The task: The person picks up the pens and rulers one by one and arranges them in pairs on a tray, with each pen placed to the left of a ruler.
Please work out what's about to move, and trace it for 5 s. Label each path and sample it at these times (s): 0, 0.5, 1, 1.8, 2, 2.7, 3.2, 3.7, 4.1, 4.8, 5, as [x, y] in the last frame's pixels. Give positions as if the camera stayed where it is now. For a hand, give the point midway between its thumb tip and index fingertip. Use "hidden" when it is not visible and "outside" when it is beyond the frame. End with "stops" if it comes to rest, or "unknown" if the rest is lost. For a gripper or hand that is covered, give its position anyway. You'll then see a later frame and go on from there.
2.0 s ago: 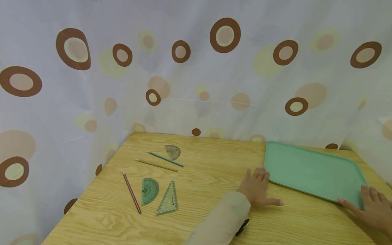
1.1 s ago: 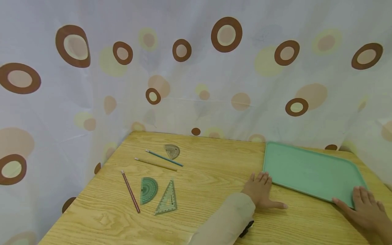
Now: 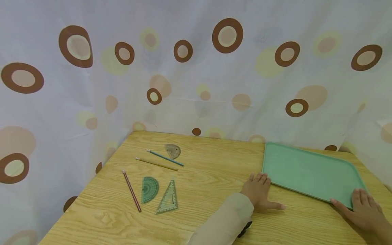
green plastic tray: [313, 174] [311, 174] [310, 175] [308, 175] [308, 175] [305, 176] [304, 177] [302, 177] [300, 178] [297, 177] [296, 178]
right hand: [345, 192] [343, 193] [342, 194] [340, 194] [340, 194] [338, 195] [337, 195] [334, 196] [332, 195] [330, 195] [329, 196]

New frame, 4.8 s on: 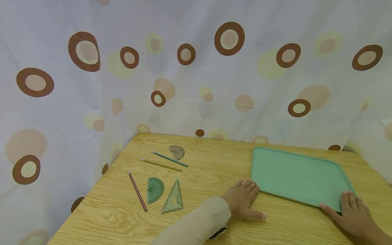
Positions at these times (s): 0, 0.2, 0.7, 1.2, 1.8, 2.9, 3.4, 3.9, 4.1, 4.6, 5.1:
green plastic tray: [301, 177] [300, 178] [298, 177] [295, 178] [293, 179] [289, 178] stops
right hand: [334, 194] [333, 195] [331, 194] [328, 195] [326, 195] [322, 195] [320, 196] [321, 193] [325, 191] stops

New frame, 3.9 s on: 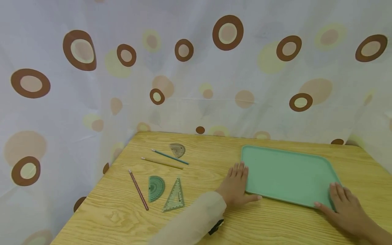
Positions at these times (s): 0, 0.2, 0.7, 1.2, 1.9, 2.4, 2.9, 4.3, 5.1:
green plastic tray: [290, 176] [290, 176] [290, 175] [289, 175] [288, 175] [287, 175] [285, 175] [276, 173] [271, 172]

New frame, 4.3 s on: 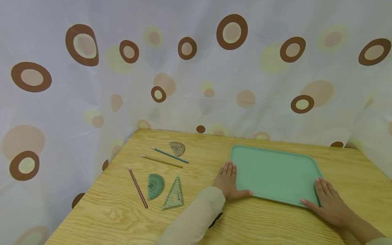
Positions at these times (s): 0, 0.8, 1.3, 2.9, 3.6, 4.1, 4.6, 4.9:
green plastic tray: [276, 174] [271, 173] hidden [265, 172] [265, 171] [264, 171] [262, 172] [259, 172]

